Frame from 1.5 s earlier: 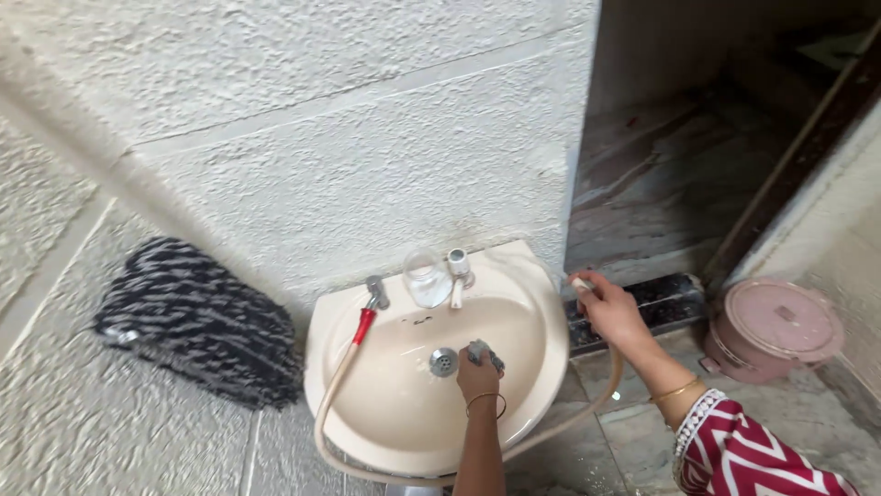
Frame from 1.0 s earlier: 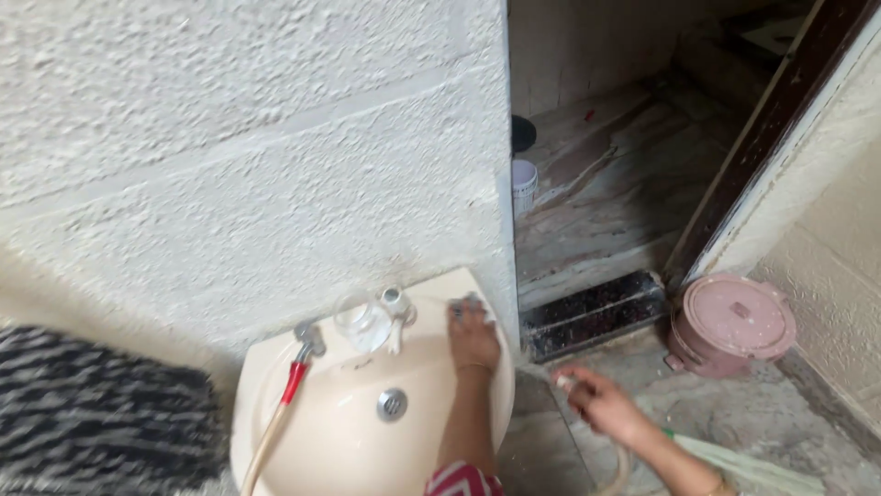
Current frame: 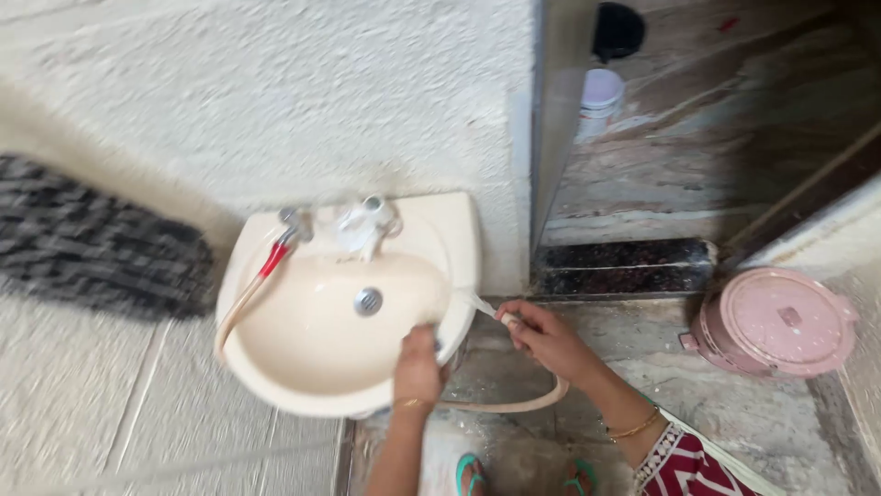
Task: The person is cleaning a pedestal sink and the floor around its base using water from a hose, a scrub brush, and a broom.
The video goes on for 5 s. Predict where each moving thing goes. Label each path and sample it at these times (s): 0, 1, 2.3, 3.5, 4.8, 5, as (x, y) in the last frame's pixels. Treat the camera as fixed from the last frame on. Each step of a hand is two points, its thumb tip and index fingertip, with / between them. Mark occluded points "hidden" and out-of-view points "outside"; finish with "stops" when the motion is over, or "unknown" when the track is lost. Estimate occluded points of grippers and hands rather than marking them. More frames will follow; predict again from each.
beige water hose with red connector: (468, 406) (329, 478) (288, 466) (276, 444) (321, 438) (348, 439)
blue-grey scrubber: (431, 339) (346, 355) (349, 363) (286, 322) (285, 397) (334, 386)
left hand: (443, 365)/(428, 322) (360, 360)/(352, 359) (356, 374)/(363, 361) (318, 351)/(314, 334) (319, 431)/(312, 402) (367, 411)/(347, 377)
right hand: (510, 325)/(497, 322) (334, 391)/(337, 386) (333, 365)/(328, 362) (338, 387)/(335, 381) (382, 396)/(378, 390) (412, 402)/(407, 395)

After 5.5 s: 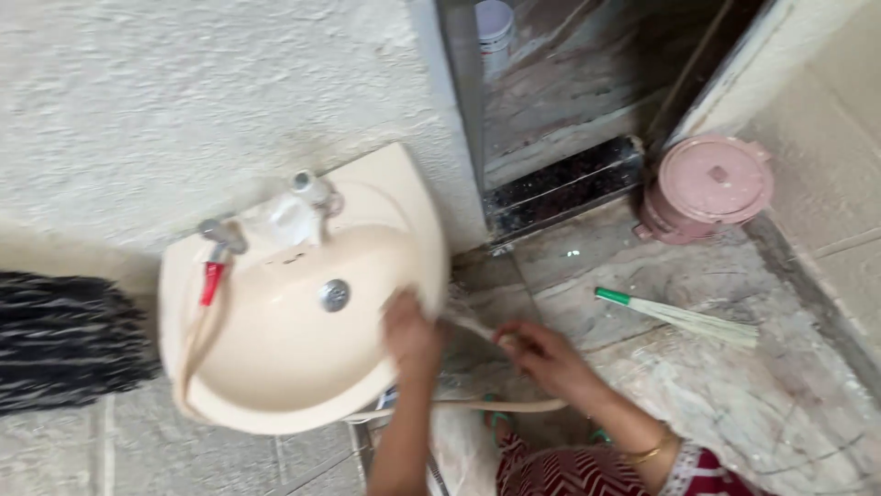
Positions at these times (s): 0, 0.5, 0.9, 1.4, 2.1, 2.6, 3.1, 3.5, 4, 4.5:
beige water hose with red connector: (447, 404) (465, 389) (451, 397) (439, 412) outside (414, 426) (484, 360) (467, 286) (474, 292) (468, 300)
blue-grey scrubber: hidden hidden hidden hidden (485, 386) (505, 336) (560, 277) (493, 268) (488, 286) (467, 271)
left hand: (437, 320)/(410, 292) (435, 355)/(409, 321) (417, 360)/(378, 357) (425, 370)/(375, 365) (476, 385)/(477, 371) (511, 337)/(483, 323) (561, 275)/(555, 278) (500, 267)/(476, 271) (494, 281)/(473, 285) (472, 273)/(450, 269)
right hand: (509, 347)/(497, 339) (557, 344)/(547, 343) (567, 337)/(558, 337) (555, 329)/(547, 331) (570, 371)/(561, 369) (580, 299)/(568, 296) (585, 236)/(577, 241) (546, 208)/(539, 214) (549, 187)/(544, 192) (533, 239)/(525, 245)

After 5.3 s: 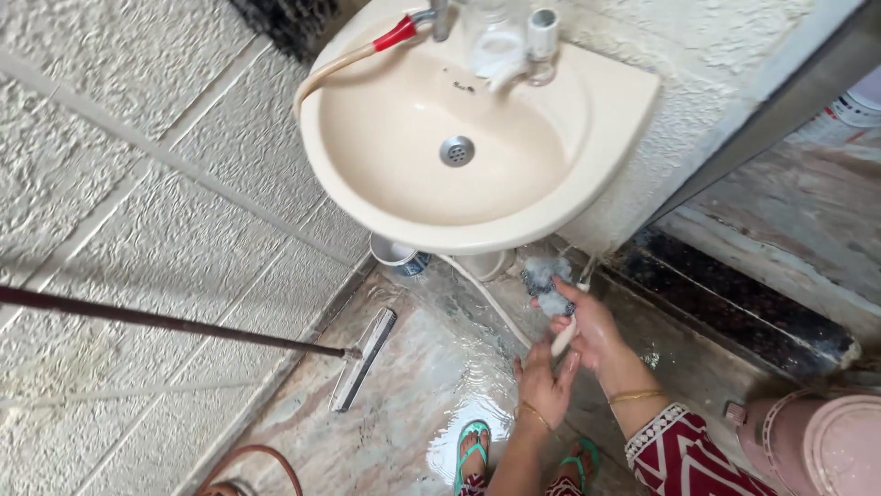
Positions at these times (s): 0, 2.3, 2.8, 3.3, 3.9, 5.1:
beige water hose with red connector: (468, 278) (454, 276) (385, 266) (397, 304) (404, 283) (429, 274)
blue-grey scrubber: (548, 281) (516, 265) (512, 281) (541, 237) (519, 265) (515, 255)
right hand: (559, 282)/(545, 288) (510, 261)/(511, 259) (511, 272)/(509, 263) (539, 241)/(553, 224) (512, 257)/(523, 250) (517, 261)/(522, 254)

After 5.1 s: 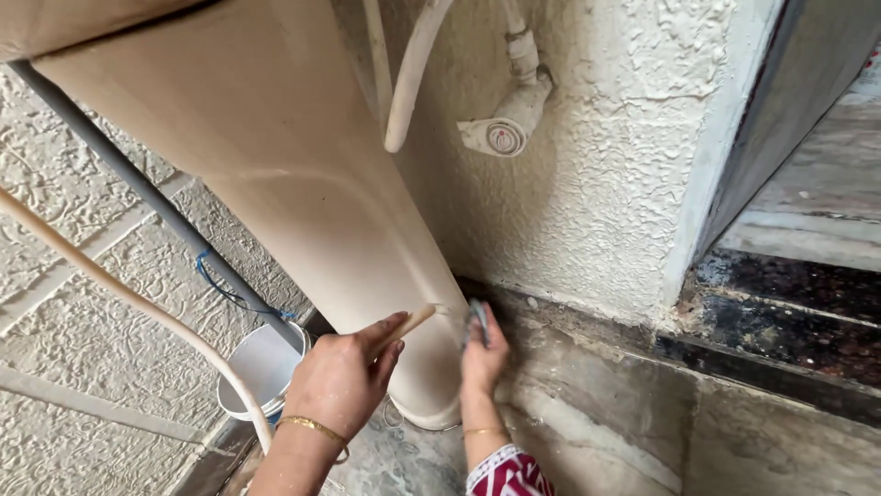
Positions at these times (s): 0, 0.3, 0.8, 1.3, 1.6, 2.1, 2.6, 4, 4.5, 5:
beige water hose with red connector: (138, 300) (146, 290) (166, 283) (177, 307) (180, 291) (194, 301) (195, 282) (218, 413) (276, 297) (317, 330)
blue-grey scrubber: (478, 321) (484, 334) (476, 341) (472, 363) (493, 358) (487, 310) (481, 299) (510, 368) (485, 353) (485, 349)
stick broom with green handle: hidden hidden hidden hidden hidden hidden hidden outside (634, 372) (661, 370)
left hand: (399, 345)/(404, 312) (404, 342)/(408, 309) (400, 364)/(406, 327) (404, 381)/(390, 339) (413, 389)/(402, 343) (404, 405)/(392, 355) (410, 409)/(407, 354) (507, 385)/(500, 344) (480, 365)/(477, 333) (482, 360)/(479, 330)
right hand: (484, 332)/(492, 318) (483, 346)/(490, 339) (476, 339)/(485, 324) (468, 357)/(475, 352) (484, 344)/(494, 340) (484, 323)/(491, 312) (477, 309)/(490, 294) outside (593, 362)/(592, 313) (630, 363)/(585, 335)

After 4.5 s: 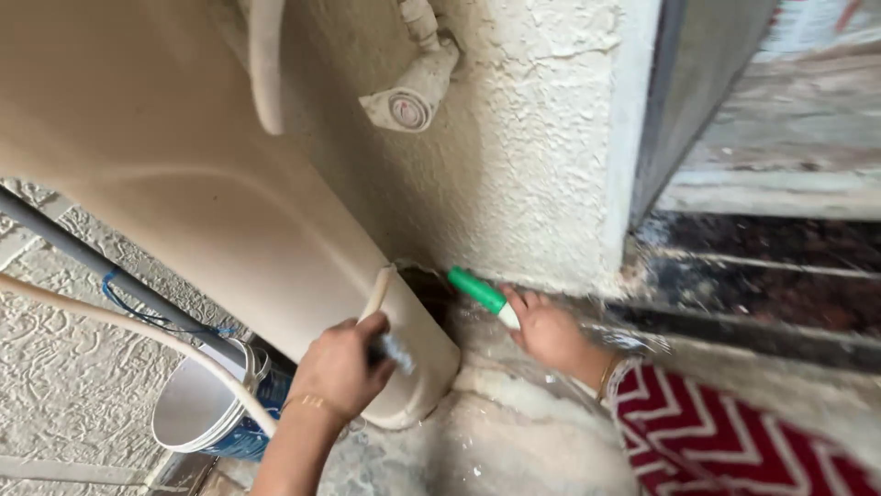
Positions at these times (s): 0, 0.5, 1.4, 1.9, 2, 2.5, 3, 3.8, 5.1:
beige water hose with red connector: (145, 332) (195, 359) (204, 350) (210, 344) (210, 345) (214, 343) (220, 342) (216, 340) (203, 364)
blue-grey scrubber: (392, 353) (395, 348) (408, 363) (404, 387) (402, 389) (418, 380) (411, 389) (408, 398) (412, 416)
stick broom with green handle: (557, 344) (584, 331) (551, 291) (504, 316) (503, 303) (529, 325) (557, 301) (563, 288) (548, 314)
left hand: (389, 366)/(383, 334) (392, 359)/(389, 330) (402, 375)/(402, 344) (395, 398)/(398, 360) (395, 401)/(398, 360) (405, 390)/(413, 354) (403, 403)/(405, 361) (400, 411)/(403, 369) (400, 428)/(405, 383)
right hand: (521, 341)/(514, 294) (556, 336)/(514, 316) (496, 307)/(482, 307) (454, 318)/(456, 320) (450, 307)/(451, 308) (476, 319)/(479, 320) (498, 305)/(478, 299) (502, 293)/(484, 288) (485, 317)/(485, 321)

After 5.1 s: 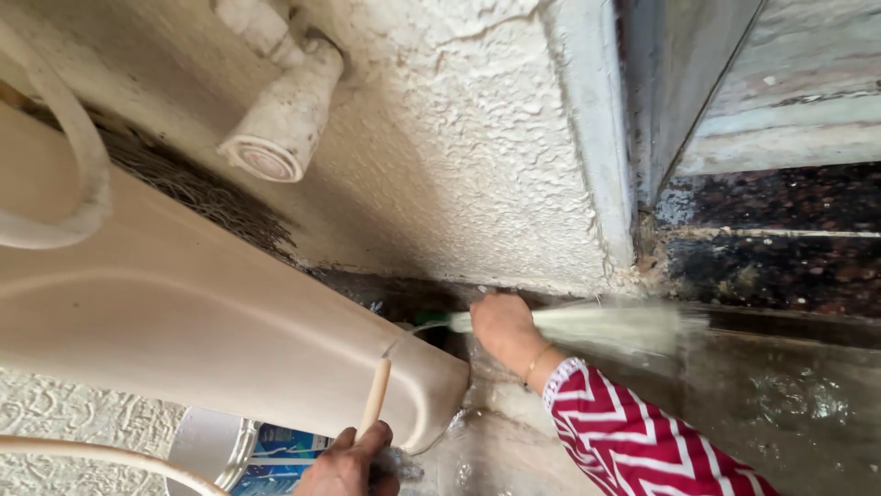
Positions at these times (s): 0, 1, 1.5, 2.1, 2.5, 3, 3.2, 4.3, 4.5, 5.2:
beige water hose with red connector: (110, 455) (16, 494) outside outside outside outside outside outside outside (144, 462)
blue-grey scrubber: (396, 466) outside outside (459, 490) outside (328, 237) (379, 266) (402, 343) (312, 278) (451, 333)
stick broom with green handle: (557, 322) (530, 352) (705, 372) (759, 452) outside stops
left hand: (382, 484)/(386, 424) outside/(355, 462) outside outside/(417, 458) outside (368, 297)/(365, 257) (394, 305)/(389, 258) (400, 394)/(413, 354) (346, 360)/(353, 295) (450, 373)/(452, 345)
right hand: (484, 321)/(485, 323) (469, 322)/(470, 324) (710, 398)/(690, 357) (314, 333)/(324, 356) (198, 373)/(189, 374) (365, 402)/(353, 397) (372, 395)/(361, 390) (379, 385)/(373, 379) (382, 384)/(376, 379) (518, 437)/(507, 430)

